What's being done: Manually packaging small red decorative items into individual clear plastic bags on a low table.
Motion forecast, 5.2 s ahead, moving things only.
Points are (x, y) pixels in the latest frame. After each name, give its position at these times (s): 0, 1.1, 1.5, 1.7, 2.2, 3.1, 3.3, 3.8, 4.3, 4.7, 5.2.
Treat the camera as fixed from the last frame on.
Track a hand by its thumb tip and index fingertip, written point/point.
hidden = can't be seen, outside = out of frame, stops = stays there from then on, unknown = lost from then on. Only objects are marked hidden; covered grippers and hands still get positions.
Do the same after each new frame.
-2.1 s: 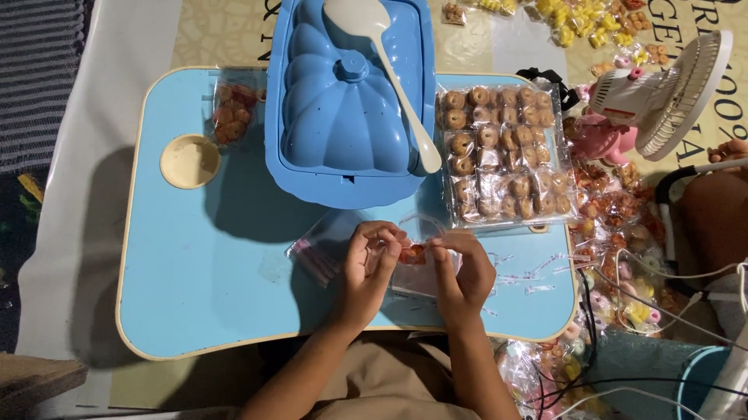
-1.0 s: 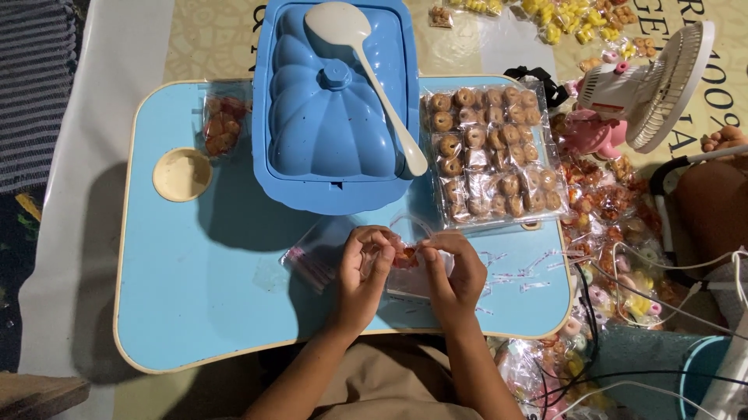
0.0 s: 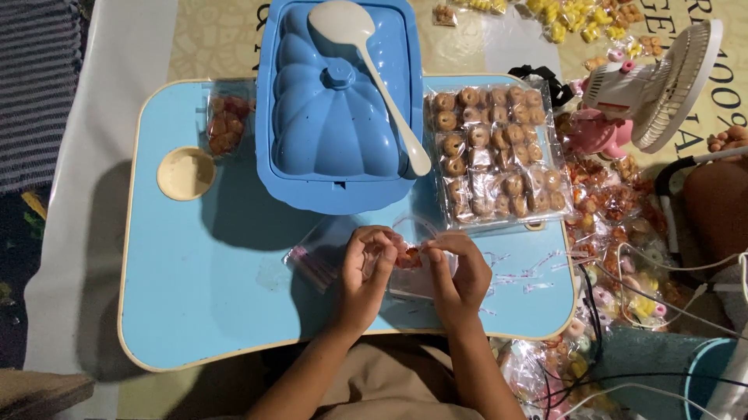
left hand: (394, 248)/(391, 248) (393, 251)/(389, 249) (394, 250)/(390, 250) (394, 250)/(391, 248) (394, 249)/(389, 249) (397, 257)/(392, 248) (396, 257)/(392, 248) (397, 263)/(393, 244) (400, 268)/(388, 244) (405, 249)/(400, 241) (397, 242)/(394, 235)
right hand: (436, 247)/(428, 245) (436, 249)/(429, 245) (435, 250)/(429, 246) (437, 249)/(429, 245) (436, 249)/(428, 245) (434, 254)/(437, 248) (438, 255)/(439, 251) (435, 251)/(436, 246) (442, 249)/(442, 242) (437, 248)/(434, 245) (443, 238)/(455, 226)

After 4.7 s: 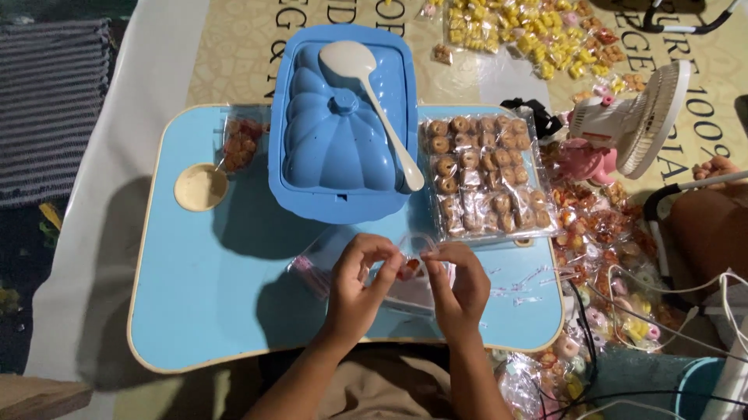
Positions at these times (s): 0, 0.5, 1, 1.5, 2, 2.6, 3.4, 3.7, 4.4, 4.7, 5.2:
thin adhesive backing strip: hidden hidden hidden hidden hidden hidden hidden hidden hidden (413, 253) (434, 245)
left hand: (400, 258)/(397, 250) (394, 251)/(391, 245) (402, 257)/(406, 249) (404, 261)/(411, 254) (404, 259)/(408, 254) (405, 261)/(405, 255) (405, 264)/(404, 258) (400, 258)/(401, 256) (402, 262)/(401, 255) (399, 259)/(398, 256) (385, 257)/(383, 256)
right hand: (431, 258)/(429, 256) (436, 248)/(447, 238) (411, 245)/(411, 241) (412, 254)/(412, 251) (415, 246)/(411, 247) (416, 251)/(411, 253) (407, 250)/(407, 251) (407, 252)/(407, 252) (407, 252)/(409, 255) (424, 248)/(425, 250) (462, 232)/(462, 236)

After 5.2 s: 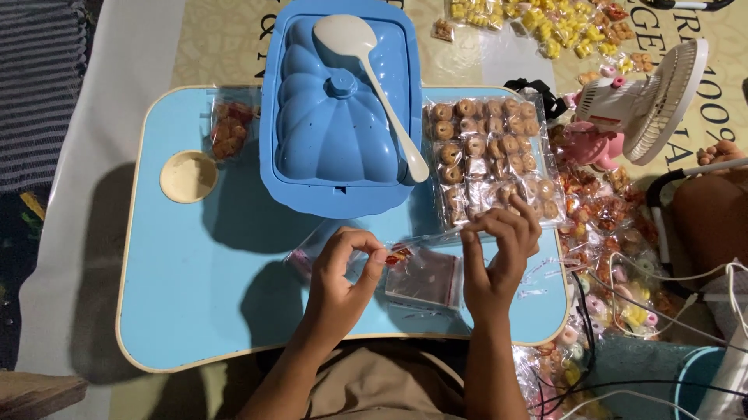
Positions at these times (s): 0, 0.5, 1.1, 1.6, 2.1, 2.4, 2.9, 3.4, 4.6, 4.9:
small clear bag of red and orange pieces: (397, 255) (401, 257) (382, 257) (382, 263) stops
thin adhesive backing strip: (435, 237) (465, 230) (572, 233) (550, 257) (559, 266) (553, 264) (652, 255) hidden hidden hidden
left hand: (384, 251)/(381, 250) (383, 252)/(382, 251) (363, 257)/(357, 248) (362, 257)/(360, 255) (362, 257)/(360, 254) (362, 255)/(360, 254) (360, 258)/(354, 250) (363, 257)/(357, 251) stops
right hand: (465, 224)/(464, 227) (493, 221)/(493, 224) (588, 239)/(592, 240) (563, 257)/(570, 257) (575, 265)/(579, 266) (558, 263)/(572, 260) (673, 267)/(683, 256) (577, 269)/(580, 259) (519, 301)/(512, 277) (501, 284)/(491, 269)

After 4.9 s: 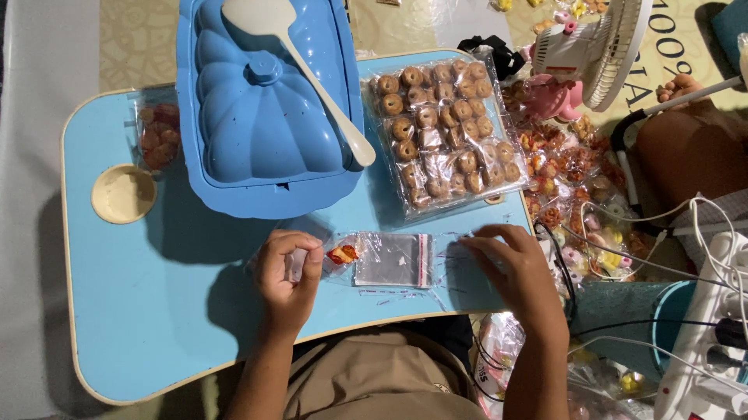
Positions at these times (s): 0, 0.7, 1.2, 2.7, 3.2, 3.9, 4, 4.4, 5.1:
small clear bag of red and orange pieces: (342, 253) (342, 253) (339, 255) (350, 241) (346, 243) (355, 233) (356, 233) (381, 227) (395, 224)
bunch of discarded backing strips: (465, 261) (550, 231) hidden hidden hidden hidden hidden hidden hidden
left hand: (317, 249)/(317, 246) (322, 251)/(313, 244) (320, 252)/(312, 245) (355, 256)/(343, 227) (349, 253)/(335, 236) (347, 247)/(336, 237) (347, 246)/(338, 237) (347, 250)/(340, 226) (392, 279)/(384, 241)
right hand: (474, 254)/(462, 240) (561, 227)/(560, 218) (579, 255)/(583, 250) (371, 244)/(373, 229) (360, 252)/(364, 232) (380, 236)/(386, 223) (387, 230)/(391, 220) (399, 232)/(401, 230) (397, 249)/(405, 242)

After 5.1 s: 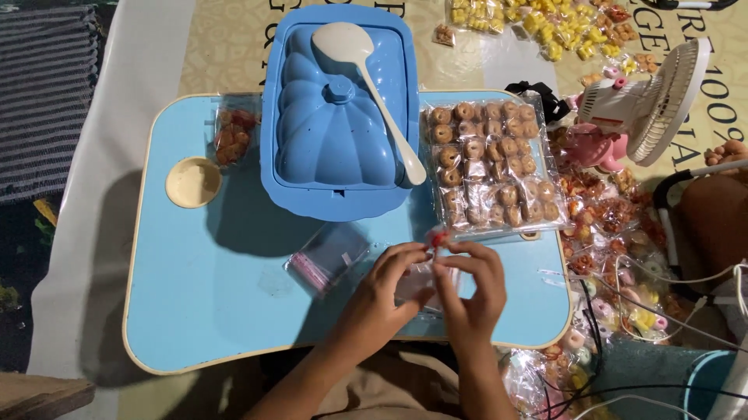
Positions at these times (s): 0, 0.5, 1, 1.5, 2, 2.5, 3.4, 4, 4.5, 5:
small clear bag of red and orange pieces: (436, 244) (413, 258) (420, 261) (425, 264) (422, 267) (426, 268) (418, 268) (411, 267) (408, 265) (404, 266)
left hand: (427, 295)/(424, 258) (404, 268)/(411, 242) (401, 266)/(405, 252) (407, 265)/(408, 263) (405, 262)/(408, 260) (398, 259)/(399, 258) (392, 262)/(394, 261) (384, 268)/(395, 261) (387, 266)/(394, 257) (387, 261)/(391, 262)
right hand: (434, 268)/(443, 262) (455, 247)/(449, 232) (437, 267)/(435, 263) (445, 269)/(443, 264) (444, 269)/(446, 261) (451, 268)/(453, 264) (443, 274)/(450, 273) (438, 271)/(432, 266) (431, 268)/(427, 258) (431, 259)/(422, 259)

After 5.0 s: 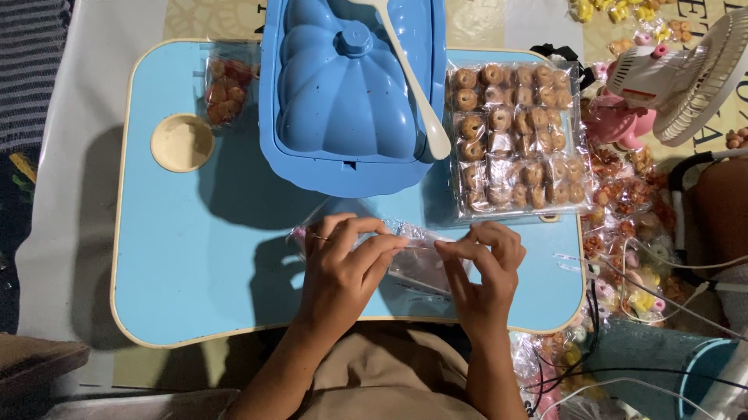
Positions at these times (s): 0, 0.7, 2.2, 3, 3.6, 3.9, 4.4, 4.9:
small clear bag of red and orange pieces: (418, 249) (412, 261) (405, 229) stops
left hand: (401, 242)/(406, 244) (393, 246)/(400, 238) (404, 239)/(401, 222) (397, 237)/(392, 221) (399, 237)/(393, 224) stops
right hand: (447, 242)/(438, 242) (446, 249)/(440, 246) (419, 240)/(449, 190) (429, 235)/(460, 192) (434, 234)/(461, 197) (428, 236)/(455, 200) (429, 236)/(448, 205) (435, 234)/(450, 204)

